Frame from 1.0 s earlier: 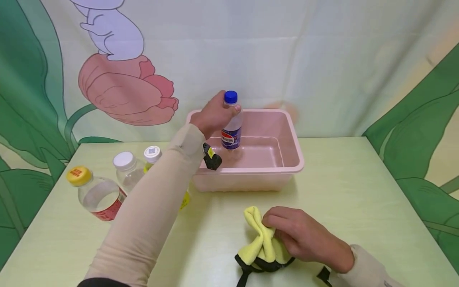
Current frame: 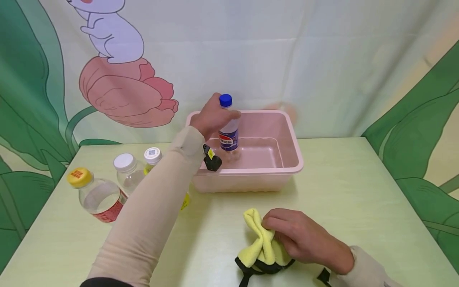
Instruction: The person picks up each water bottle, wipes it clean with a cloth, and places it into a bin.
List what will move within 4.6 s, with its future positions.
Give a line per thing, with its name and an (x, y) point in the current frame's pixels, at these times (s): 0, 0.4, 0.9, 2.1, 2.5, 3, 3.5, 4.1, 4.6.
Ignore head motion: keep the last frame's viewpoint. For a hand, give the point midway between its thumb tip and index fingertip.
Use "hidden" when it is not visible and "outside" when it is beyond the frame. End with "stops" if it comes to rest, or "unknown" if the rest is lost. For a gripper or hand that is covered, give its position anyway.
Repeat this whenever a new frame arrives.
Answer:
yellow drink bottle with white cap: (153, 159) (153, 159) (153, 159) (153, 159) (153, 159) (153, 159) (171, 184) (178, 188) (194, 196)
left hand: (227, 110) (226, 108) (223, 94) (186, 114) (175, 125) (165, 140) (164, 149) (171, 153) (188, 163)

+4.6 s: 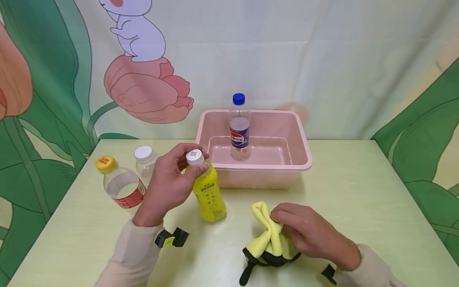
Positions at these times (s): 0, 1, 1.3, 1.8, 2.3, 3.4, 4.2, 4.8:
yellow drink bottle with white cap: (206, 189) (249, 194) (251, 196) (253, 194) (251, 187) (252, 195) (254, 197) (251, 193)
yellow cloth with black trim: (271, 238) (281, 221) (281, 212) (276, 200) hidden hidden (281, 214) (269, 191)
left hand: (203, 156) (248, 170) (252, 172) (256, 172) (255, 169) (255, 171) (253, 167) (256, 165)
right hand: (267, 214) (279, 200) (281, 192) (275, 181) unknown

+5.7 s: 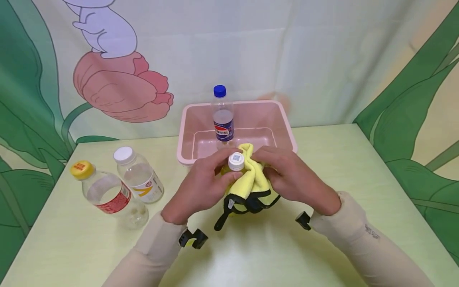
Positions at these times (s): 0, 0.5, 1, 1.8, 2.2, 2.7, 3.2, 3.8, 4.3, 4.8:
yellow drink bottle with white cap: (235, 182) (238, 187) (239, 190) (235, 190) (235, 184) (240, 186) (240, 190) stops
yellow cloth with black trim: (252, 183) (254, 205) (257, 221) (261, 181) (252, 187) (257, 203) (265, 225) (261, 187) (254, 212) (264, 226)
left hand: (237, 161) (237, 164) (238, 164) (239, 167) (237, 166) (240, 167) (240, 166) (243, 172) (241, 171) (239, 170)
right hand: (247, 164) (248, 181) (248, 192) (258, 164) (244, 169) (247, 178) (249, 200) (258, 169) (249, 190) (252, 200)

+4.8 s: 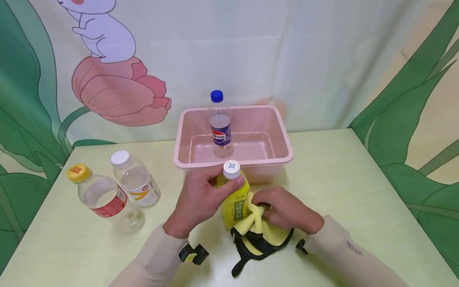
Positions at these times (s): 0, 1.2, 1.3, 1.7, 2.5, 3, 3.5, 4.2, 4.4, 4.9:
yellow drink bottle with white cap: (235, 196) (225, 165) (225, 163) (224, 150) (217, 121) (209, 113) (204, 115) (201, 120) (199, 124) (197, 127)
yellow cloth with black trim: (260, 230) (266, 212) (265, 212) (265, 209) (265, 209) (266, 209) (266, 209) (267, 213) stops
left hand: (235, 173) (226, 139) (226, 136) (224, 123) (218, 96) (211, 90) (205, 92) (199, 98) (198, 101) (194, 104)
right hand: (249, 204) (262, 192) (262, 191) (261, 190) (261, 189) (261, 189) (261, 190) (262, 193) stops

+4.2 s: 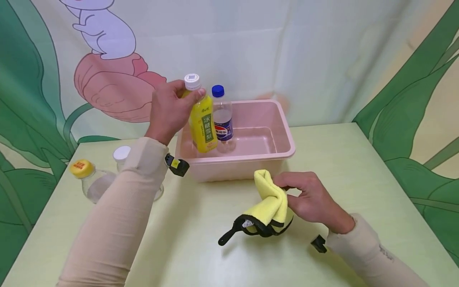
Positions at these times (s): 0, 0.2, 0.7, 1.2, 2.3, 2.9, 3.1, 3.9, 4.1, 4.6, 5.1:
yellow drink bottle with white cap: (202, 116) (201, 120) (198, 123) (199, 124) (201, 133) stops
clear bottle with white cap and white label: (125, 160) (125, 160) (125, 160) (125, 160) (125, 160) (125, 160) (125, 160) (125, 160) (125, 160) (125, 160) (152, 188)
left hand: (199, 93) (199, 96) (195, 100) (196, 101) (198, 114) (202, 117) (203, 117) (177, 120) (163, 129) (142, 143) (141, 146)

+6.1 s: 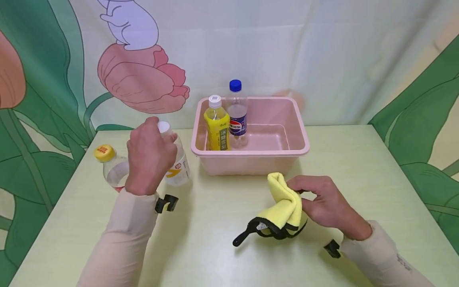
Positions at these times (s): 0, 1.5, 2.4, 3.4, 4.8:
clear bottle with white cap and white label: (174, 157) (208, 174) (233, 177) (247, 181) (248, 179)
yellow cloth with black trim: (282, 210) (281, 207) (287, 196) (275, 189) (266, 193)
left hand: (170, 131) (206, 144) (234, 152) (248, 167) (250, 170)
right hand: (275, 191) (276, 189) (280, 178) (274, 170) (258, 177)

